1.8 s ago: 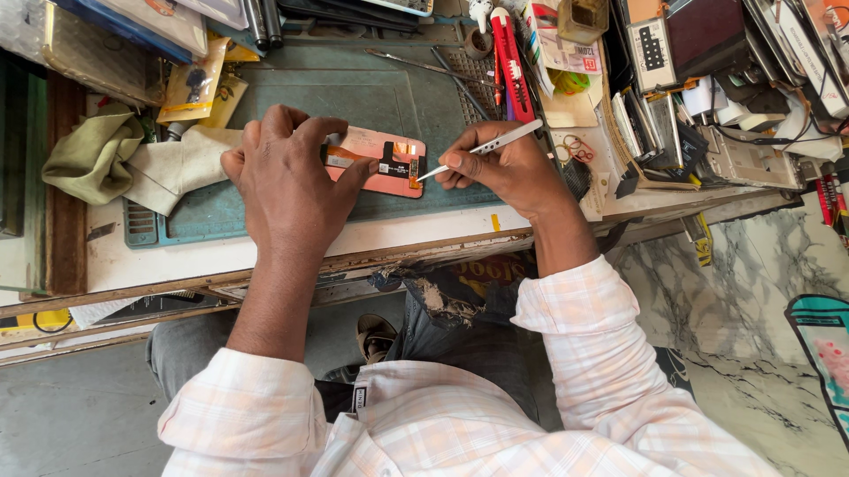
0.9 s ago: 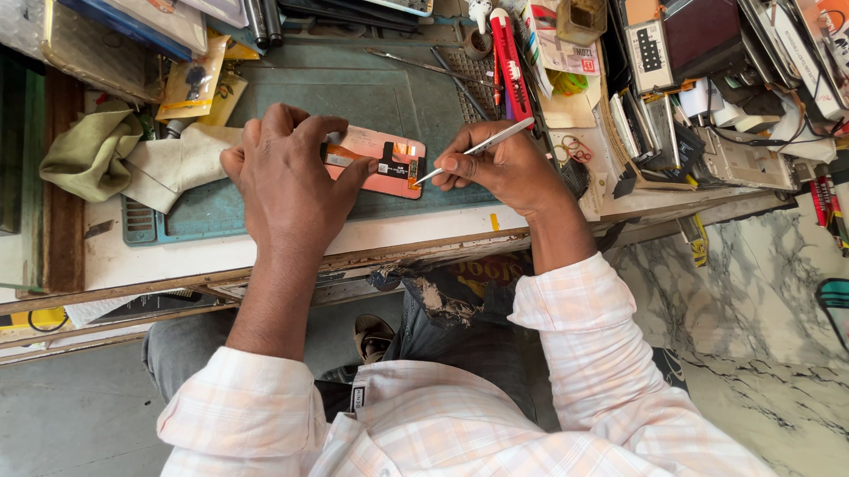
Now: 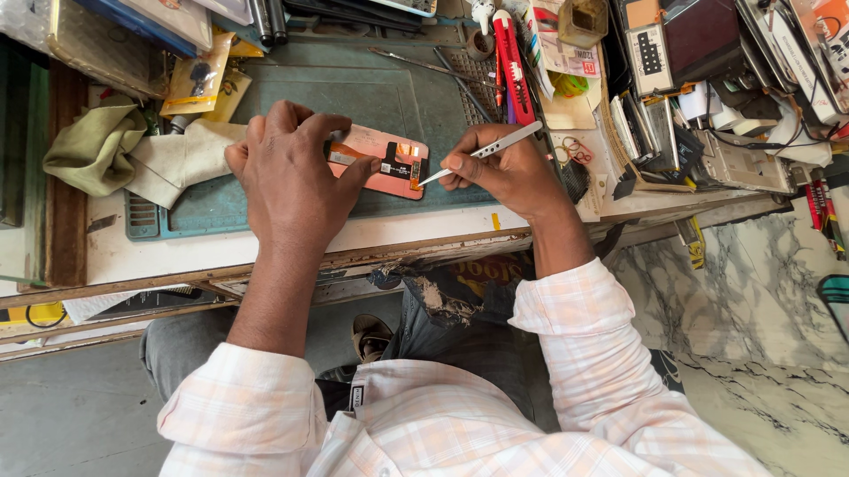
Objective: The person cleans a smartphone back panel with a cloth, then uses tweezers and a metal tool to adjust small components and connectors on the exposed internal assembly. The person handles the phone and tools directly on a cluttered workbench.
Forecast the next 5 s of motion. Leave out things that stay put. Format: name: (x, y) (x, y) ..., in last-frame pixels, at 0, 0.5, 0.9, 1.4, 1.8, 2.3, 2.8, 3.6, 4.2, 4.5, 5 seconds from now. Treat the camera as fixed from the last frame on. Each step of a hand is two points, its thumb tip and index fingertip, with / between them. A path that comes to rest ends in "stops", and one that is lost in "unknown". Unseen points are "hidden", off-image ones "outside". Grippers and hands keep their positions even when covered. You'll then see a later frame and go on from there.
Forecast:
copper-backed phone display panel with flex cable: (363, 158) (363, 159) (362, 157) (364, 157) (364, 156) (364, 156) (364, 157) (362, 156) (370, 137) (376, 129) (372, 126)
silver tweezers with perforated handle: (483, 152) (480, 153) (480, 157) (486, 161) (483, 155) (482, 156) (485, 168) (455, 168) (447, 172) (451, 180) (430, 195)
left hand: (368, 165)/(341, 131) (368, 166)/(341, 132) (367, 165)/(340, 131) (371, 164)/(342, 130) (370, 164)/(342, 129) (370, 165)/(342, 128) (371, 163)/(341, 127) (367, 159)/(339, 126) (342, 140)/(326, 121) (362, 164)/(349, 111) (299, 144)/(300, 70)
right hand: (451, 162)/(451, 164) (448, 168)/(448, 167) (451, 174)/(448, 169) (455, 176)/(455, 172) (451, 165)/(452, 166) (451, 168)/(453, 168) (446, 184)/(447, 169) (434, 177)/(420, 154) (415, 187)/(421, 155) (418, 191)/(419, 158) (394, 187)/(379, 157)

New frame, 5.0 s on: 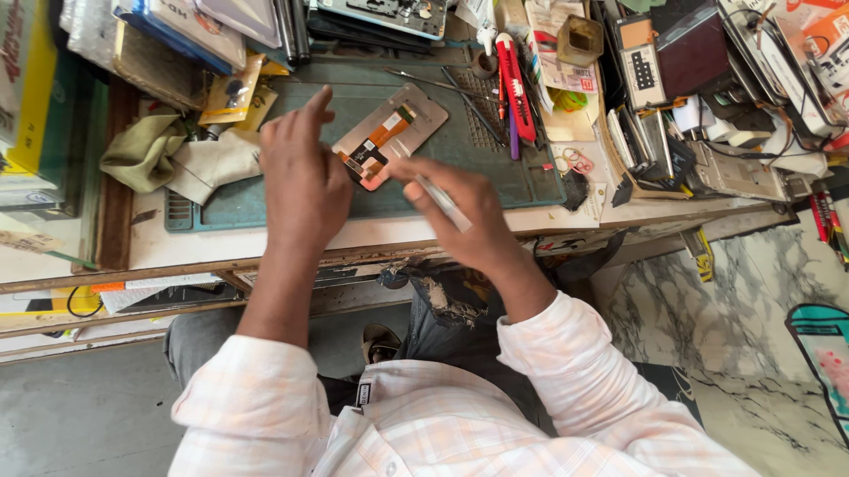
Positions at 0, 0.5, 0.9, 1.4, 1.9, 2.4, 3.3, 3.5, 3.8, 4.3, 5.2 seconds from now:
silver tweezers with perforated handle: (439, 199) (429, 174) (403, 159) (401, 172) (403, 171) (399, 172) (403, 161) (402, 160) (399, 157) (406, 154) (407, 151)
left hand: (321, 152)/(325, 86) (394, 268)/(348, 185) (388, 276)/(348, 173) (390, 277)/(348, 179) stops
right hand: (406, 190)/(394, 163) (392, 161)/(384, 142) (375, 158)/(369, 138) (369, 168)/(365, 153) (367, 166)/(362, 154) (366, 166)/(363, 154) (368, 159)/(367, 150) (366, 158)/(367, 150) (364, 156)/(366, 148) (373, 148)/(372, 146) (375, 151)/(372, 149)

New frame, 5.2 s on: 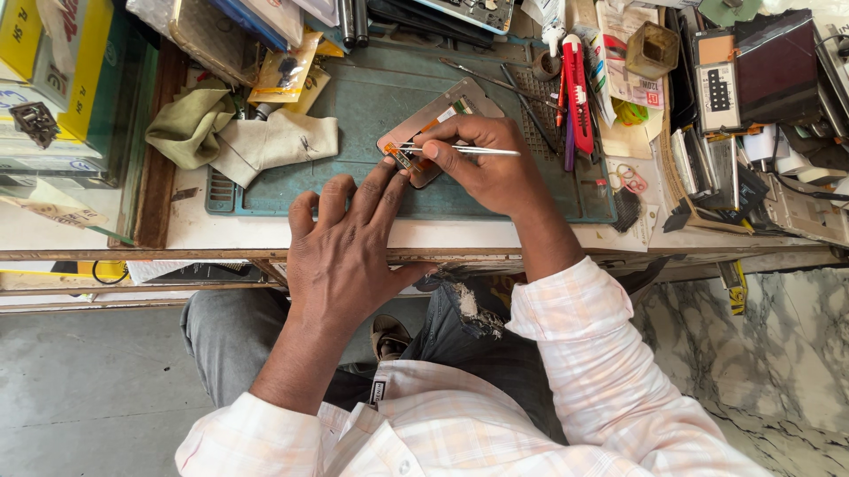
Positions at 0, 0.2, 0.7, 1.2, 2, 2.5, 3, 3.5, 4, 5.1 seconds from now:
silver tweezers with perforated handle: (459, 150) (457, 145) (457, 147) (456, 147) (494, 149) (606, 260) (601, 271) stops
right hand: (426, 148)/(421, 144) (424, 145)/(419, 141) (423, 149)/(417, 141) (421, 153)/(419, 139) (463, 145)/(459, 131) (573, 256)/(573, 234) (572, 266)/(571, 247) (572, 261)/(574, 246) (567, 267)/(567, 248) (567, 257)/(566, 244)

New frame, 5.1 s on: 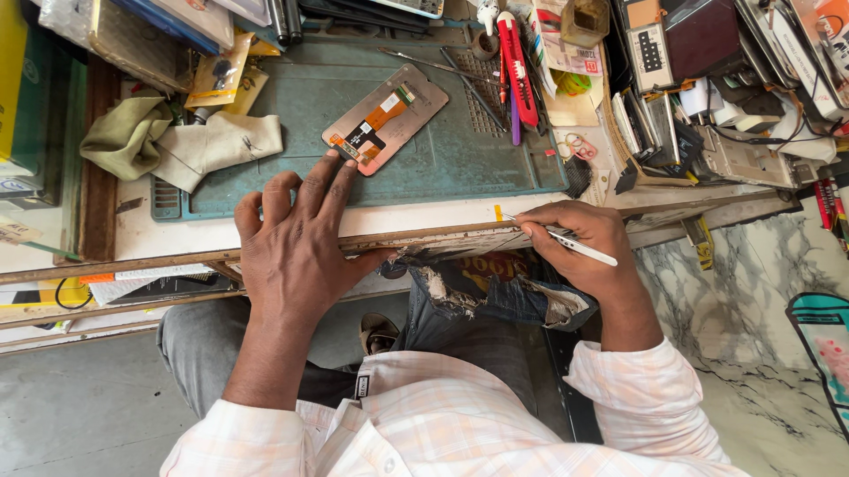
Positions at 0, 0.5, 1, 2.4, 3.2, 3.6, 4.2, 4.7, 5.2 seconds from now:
copper-backed phone display panel with flex cable: (386, 119) (386, 119) (386, 119) (374, 129) (370, 149) stops
silver tweezers with perforated handle: (560, 238) (565, 239) (555, 249) (423, 120) (382, 94) stops
right hand: (526, 229)/(524, 216) (532, 229)/(529, 217) (523, 237)/(523, 221) (385, 128)/(380, 110) (348, 120)/(345, 118) (344, 126)/(345, 124) stops

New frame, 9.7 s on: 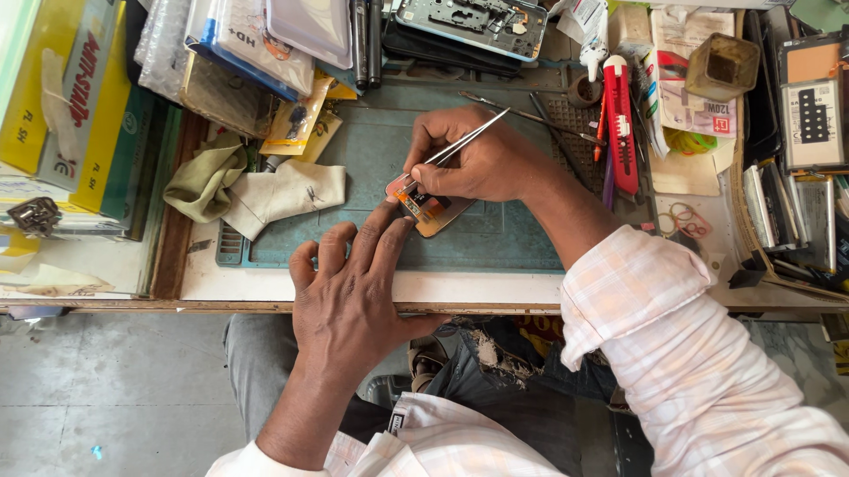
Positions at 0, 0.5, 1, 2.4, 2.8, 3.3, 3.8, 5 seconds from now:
copper-backed phone display panel with flex cable: (440, 201) (441, 201) (441, 201) (443, 201) (442, 202) (444, 196) (451, 177) (456, 169)
silver tweezers with perforated handle: (456, 144) (459, 143) (459, 144) (456, 146) (457, 148) (466, 133) (471, 105) (429, 108)
thin metal pry tool: (531, 115) (531, 115) (531, 115) (531, 115) (531, 115) (531, 115) hidden (548, 90)
left hand: (440, 326)/(404, 222) (439, 328)/(404, 223) (439, 329)/(403, 220) (442, 332)/(404, 212) (437, 333)/(402, 213) (437, 331)/(402, 215) (435, 331)/(401, 211) (438, 332)/(403, 202)
right hand: (416, 173)/(420, 170) (416, 175)/(420, 170) (416, 174)/(420, 169) (415, 186)/(419, 175) (415, 186)/(419, 176) (416, 168)/(423, 155) (443, 117)/(449, 97) (539, 88)/(547, 82)

